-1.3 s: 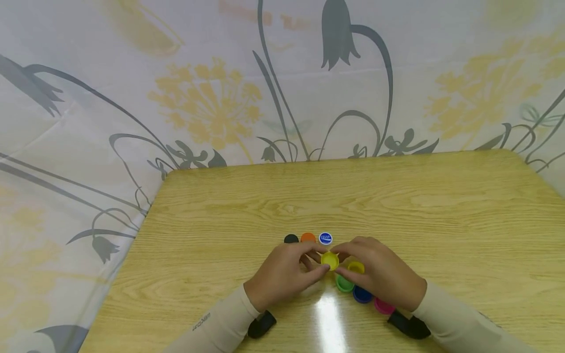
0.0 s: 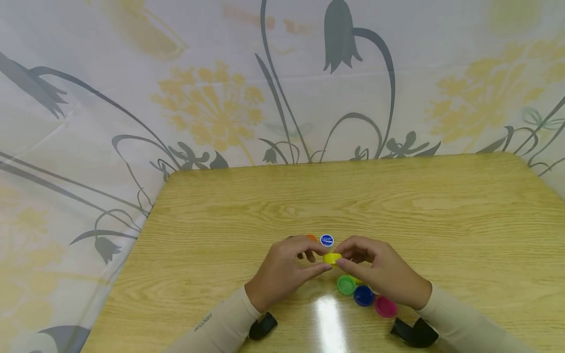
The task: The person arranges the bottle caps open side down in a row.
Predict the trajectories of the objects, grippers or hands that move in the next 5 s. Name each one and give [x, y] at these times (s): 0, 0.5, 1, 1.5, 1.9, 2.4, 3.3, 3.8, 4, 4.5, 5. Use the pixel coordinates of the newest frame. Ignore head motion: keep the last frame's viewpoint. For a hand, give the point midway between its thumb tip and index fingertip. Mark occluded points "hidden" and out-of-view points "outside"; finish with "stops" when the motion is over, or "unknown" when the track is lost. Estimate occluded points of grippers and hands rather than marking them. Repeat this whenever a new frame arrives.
yellow bottle cap: [332, 258] [333, 258] [334, 255] [336, 247] [341, 235] [345, 234] [344, 239] stops
left hand: [333, 259] [332, 261] [332, 256] [336, 250] [341, 238] [344, 235] [344, 241] [343, 242] [344, 241] [343, 239] [356, 260]
right hand: [336, 257] [337, 258] [336, 255] [340, 249] [346, 237] [348, 236] [348, 240] [348, 243] [348, 243] [357, 239] [359, 257]

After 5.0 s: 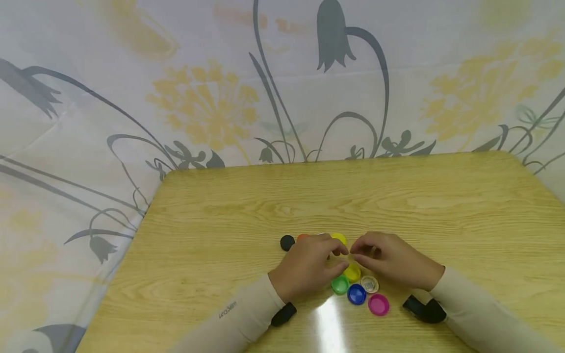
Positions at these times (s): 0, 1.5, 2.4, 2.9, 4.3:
yellow bottle cap: [351, 273] [348, 272] [348, 268] [345, 266] [346, 250]
left hand: [350, 259] [350, 270] [346, 264] [345, 266] [347, 251]
right hand: [353, 255] [350, 269] [351, 266] [350, 266] [350, 252]

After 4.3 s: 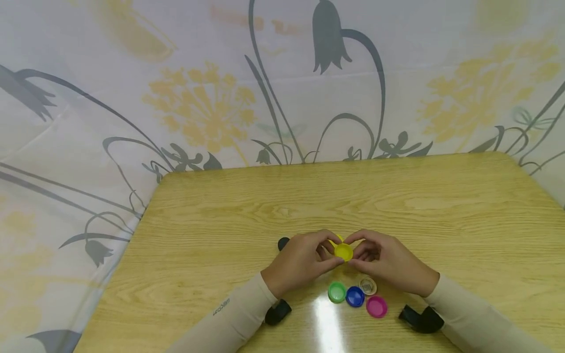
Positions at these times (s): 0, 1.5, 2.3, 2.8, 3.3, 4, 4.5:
yellow bottle cap: [343, 252] [344, 253] [351, 236] [354, 235] [354, 240] stops
left hand: [345, 253] [342, 256] [350, 236] [354, 235] [354, 240] stops
right hand: [347, 254] [350, 251] [355, 238] [356, 236] [356, 240] stops

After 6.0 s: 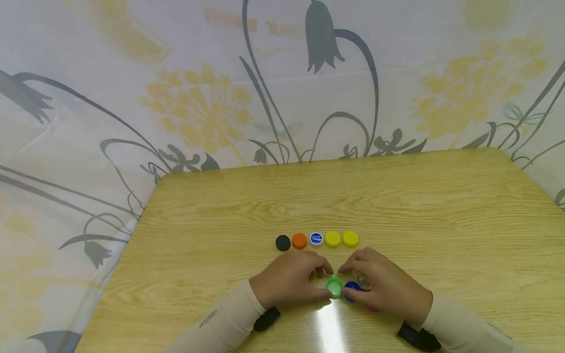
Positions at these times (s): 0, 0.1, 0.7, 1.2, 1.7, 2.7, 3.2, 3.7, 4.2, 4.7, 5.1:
green bottle cap: [334, 287] [334, 287] [335, 288] [335, 283] [337, 269] [339, 265] [338, 265] [338, 268] [340, 265] [339, 263] [339, 255]
left hand: [334, 282] [334, 285] [334, 288] [335, 282] [336, 271] [338, 266] [336, 269] [335, 272] [337, 266] [339, 263] [340, 252]
right hand: [341, 283] [340, 286] [339, 290] [339, 285] [340, 270] [342, 267] [341, 268] [342, 267] [342, 265] [342, 263] [343, 256]

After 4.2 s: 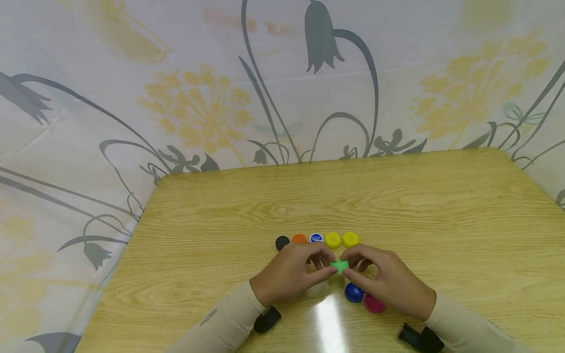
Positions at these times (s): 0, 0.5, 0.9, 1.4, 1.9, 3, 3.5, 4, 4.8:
green bottle cap: [340, 266] [339, 264] [339, 256] [346, 239] [357, 230] [369, 234] stops
left hand: [337, 267] [339, 264] [340, 253] [346, 239] [358, 230] [368, 232] [368, 235] [369, 236] [369, 231]
right hand: [342, 266] [342, 264] [343, 257] [349, 241] [360, 231] [371, 234] [370, 236] stops

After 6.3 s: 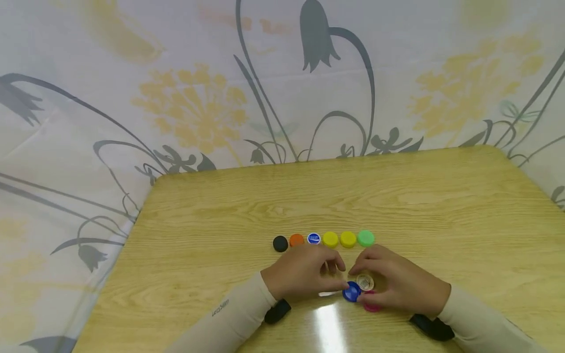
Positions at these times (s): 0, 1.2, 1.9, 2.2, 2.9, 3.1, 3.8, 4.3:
dark blue bottle cap: [351, 291] [350, 286] [351, 267] [351, 262] [352, 259] stops
left hand: [348, 278] [347, 286] [351, 268] [351, 256] [351, 260] [350, 262] [351, 261] [351, 257]
right hand: [354, 287] [351, 288] [353, 269] [354, 265] [356, 261] stops

